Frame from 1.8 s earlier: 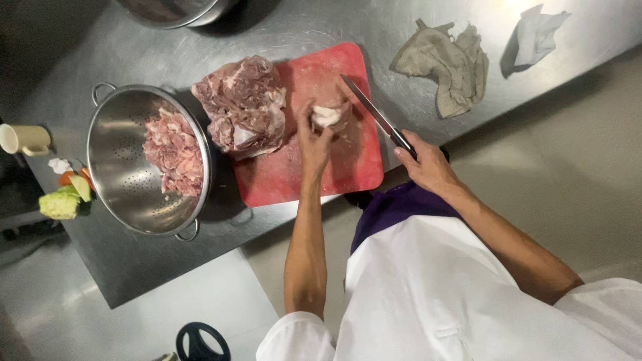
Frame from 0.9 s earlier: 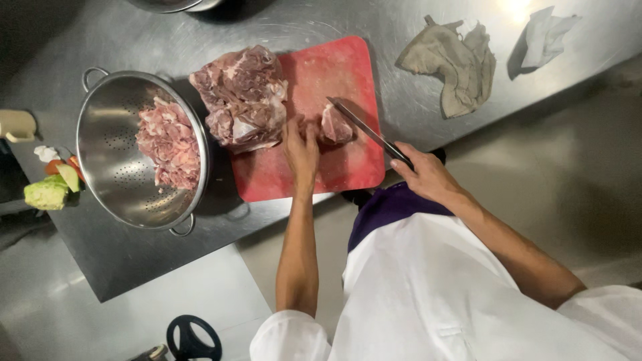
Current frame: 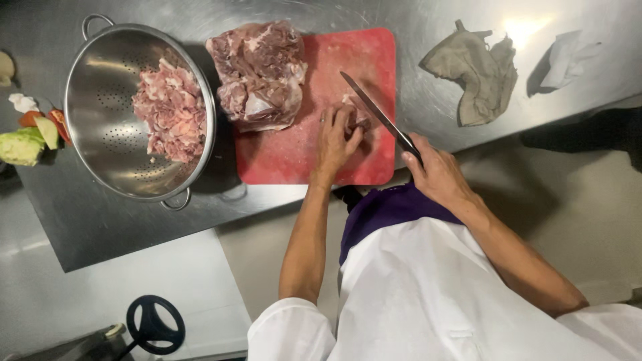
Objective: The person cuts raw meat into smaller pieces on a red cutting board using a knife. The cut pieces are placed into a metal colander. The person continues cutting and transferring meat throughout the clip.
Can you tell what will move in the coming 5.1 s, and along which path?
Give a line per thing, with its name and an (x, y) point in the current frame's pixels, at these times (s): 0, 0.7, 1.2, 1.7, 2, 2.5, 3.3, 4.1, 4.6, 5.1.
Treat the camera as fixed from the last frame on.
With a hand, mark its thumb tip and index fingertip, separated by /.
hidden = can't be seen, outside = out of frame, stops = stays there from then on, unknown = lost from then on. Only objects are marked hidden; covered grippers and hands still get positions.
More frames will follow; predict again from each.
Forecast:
black-handled kitchen knife: (381, 117) (365, 112) (362, 100) (369, 99) (388, 122) (372, 103) (399, 134) (378, 108) (375, 98) (404, 130)
fat-covered meat chunk: (353, 115) (354, 118) (359, 115) (356, 113) (355, 111) (346, 113) (336, 112) (297, 84) (290, 80) (276, 48)
left hand: (359, 129)/(352, 108) (364, 128)/(355, 104) (368, 127)/(362, 110) (370, 128)/(365, 109) (370, 130)/(365, 111) (367, 130)/(362, 111) (364, 128)/(358, 110) (342, 92)/(330, 74) (341, 90)/(330, 73) (319, 31)/(306, 18)
right hand: (406, 153)/(409, 132) (390, 156)/(399, 136) (386, 143)/(396, 132) (391, 142)/(407, 136) (406, 164)/(422, 154) (390, 147)/(403, 138) (413, 175)/(430, 167) (393, 141)/(410, 131) (382, 127)/(404, 118) (426, 170)/(444, 163)

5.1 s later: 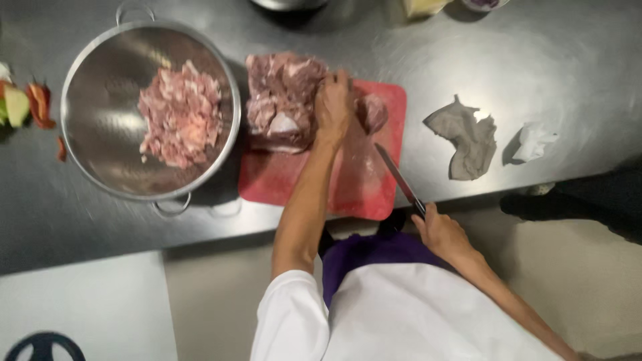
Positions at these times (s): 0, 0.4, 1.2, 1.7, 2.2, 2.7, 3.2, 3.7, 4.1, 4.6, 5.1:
black-handled kitchen knife: (400, 182) (422, 176) (422, 155) (420, 157) (406, 156) (409, 155) (394, 151) (395, 166) (396, 174) (352, 175) (347, 171)
fat-covered meat chunk: (340, 85) (341, 123) stops
lean pink meat piece: (372, 113) (372, 114) (380, 139) (364, 142) (375, 159) (370, 164) (371, 164) (357, 169) (357, 171) (338, 178) (332, 178)
left hand: (349, 91)/(342, 79) (374, 112)/(380, 101) (370, 165)/(374, 158) (369, 145)/(373, 137) (354, 180)/(361, 170) (366, 183)/(353, 165) (373, 172)/(365, 162) (354, 178)/(360, 163) (347, 144)/(348, 129) (340, 200)/(329, 174) (342, 201)/(330, 176)
right hand: (416, 218)/(429, 214) (434, 209)/(442, 208) (429, 191)/(432, 196) (427, 195)/(428, 197) (419, 192)/(419, 189) (423, 187)/(421, 189) (417, 183)/(412, 181) (409, 206)/(405, 204) (410, 209)/(408, 207) (372, 202)/(369, 182) (366, 197)/(361, 178)

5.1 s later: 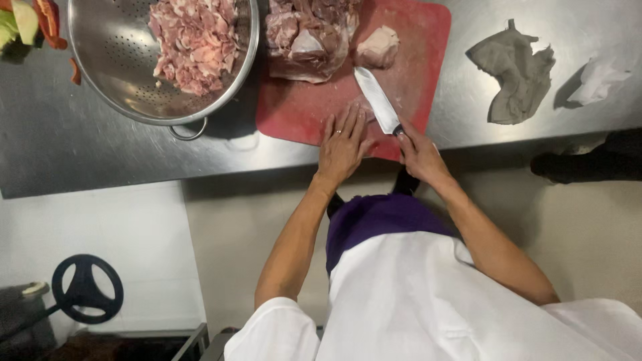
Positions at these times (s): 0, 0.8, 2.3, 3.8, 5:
black-handled kitchen knife: (381, 106) (377, 116) (360, 113) (352, 117) (345, 108)
lean pink meat piece: (363, 113) (361, 114) (339, 98) (339, 93) (351, 97)
left hand: (371, 142)/(361, 111) (366, 140)/(364, 113) (344, 130)/(341, 109) (331, 131)/(324, 112) (334, 110)/(335, 104)
right hand: (400, 138)/(397, 117) (392, 149)/(393, 128) (380, 144)/(379, 119) (371, 145)/(369, 117) (363, 139)/(363, 111)

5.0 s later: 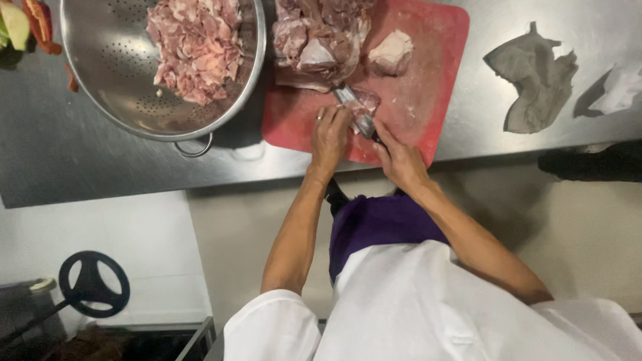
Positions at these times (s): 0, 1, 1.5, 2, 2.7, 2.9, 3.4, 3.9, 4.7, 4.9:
black-handled kitchen knife: (359, 114) (394, 171) (428, 150) (402, 108) (404, 120) (387, 101) (384, 100) (388, 109) (380, 110) (393, 140)
lean pink meat piece: (366, 103) (369, 115) (369, 115) (374, 110) (374, 112) (372, 108) (368, 109) (371, 109) (365, 109) (382, 112)
thin meat slice: (350, 116) (337, 98) (238, 33) hidden hidden hidden hidden hidden hidden hidden
left hand: (348, 117)/(350, 111) (349, 115)/(344, 95) (257, 37)/(250, 24) (385, 138)/(372, 107) (389, 140)/(371, 104) (390, 145)/(377, 109) (390, 147)/(375, 109) (391, 151)/(376, 111) stops
right hand: (377, 147)/(378, 118) (421, 205)/(419, 177) (447, 183)/(448, 159) (420, 139)/(422, 111) (431, 154)/(428, 128) (410, 131)/(408, 105) (401, 128)/(403, 103) (405, 140)/(407, 115) (397, 140)/(401, 118) (408, 174)/(407, 148)

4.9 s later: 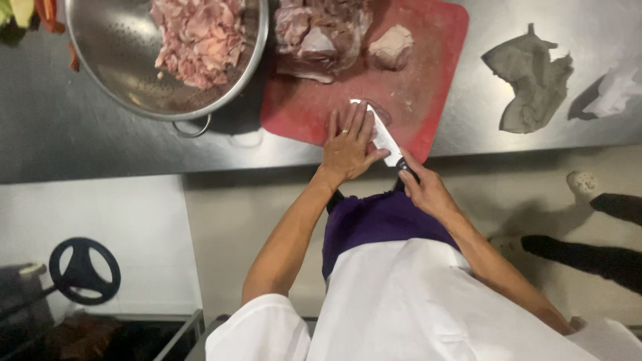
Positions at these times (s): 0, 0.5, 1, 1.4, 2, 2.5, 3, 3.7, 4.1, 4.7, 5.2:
black-handled kitchen knife: (385, 140) (382, 130) (375, 122) (386, 148) (373, 129) (371, 136) (379, 162) (381, 150) (370, 135) (372, 148) (417, 134)
lean pink meat piece: (376, 113) (374, 115) (367, 104) (365, 104) (370, 103) (369, 103) (369, 113) (361, 110) stops
thin meat slice: hidden (363, 121) (355, 107) (357, 116) (358, 116) (357, 115) (354, 117) (345, 116) (334, 111) (219, 53) (226, 44)
left hand: (386, 153)/(368, 109) (357, 132)/(357, 114) (352, 120)/(352, 113) (355, 124)/(357, 121) (358, 128)/(360, 123) (359, 126)/(358, 124) (362, 122)/(350, 103) (334, 104)/(330, 106) (326, 109)/(329, 121) (233, 63)/(233, 59) (350, 104)/(341, 87)
right hand: (400, 173)/(399, 148) (397, 164)/(399, 139) (388, 155)/(392, 130) (398, 182)/(401, 155) (384, 164)/(389, 138) (380, 168)/(386, 140) (403, 202)/(398, 176) (404, 196)/(400, 164) (395, 178)/(394, 146) (394, 188)/(391, 154) (426, 174)/(434, 146)

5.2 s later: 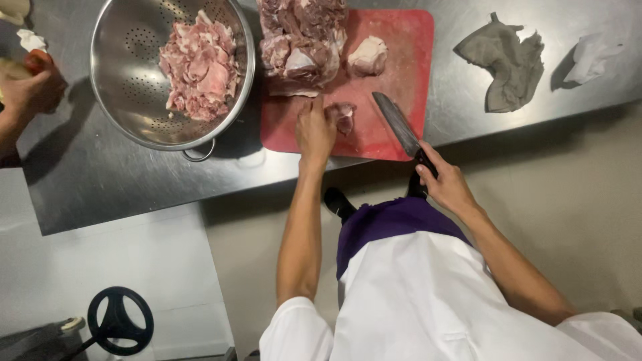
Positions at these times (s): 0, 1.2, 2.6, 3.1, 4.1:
black-handled kitchen knife: (402, 131) (392, 127) (383, 143) (374, 123) (366, 130)
lean pink meat piece: (342, 116) (372, 118) (363, 121) (365, 123) (369, 114)
thin meat slice: hidden hidden hidden (359, 133) (354, 119)
left hand: (335, 114)/(323, 100) (374, 148)/(367, 119) (375, 159)/(365, 121) (359, 156)/(349, 121) (369, 161)/(362, 125)
right hand: (418, 167)/(422, 140) (406, 162)/(409, 136) (401, 179)/(402, 155) (388, 158)/(392, 132) (377, 168)/(381, 143)

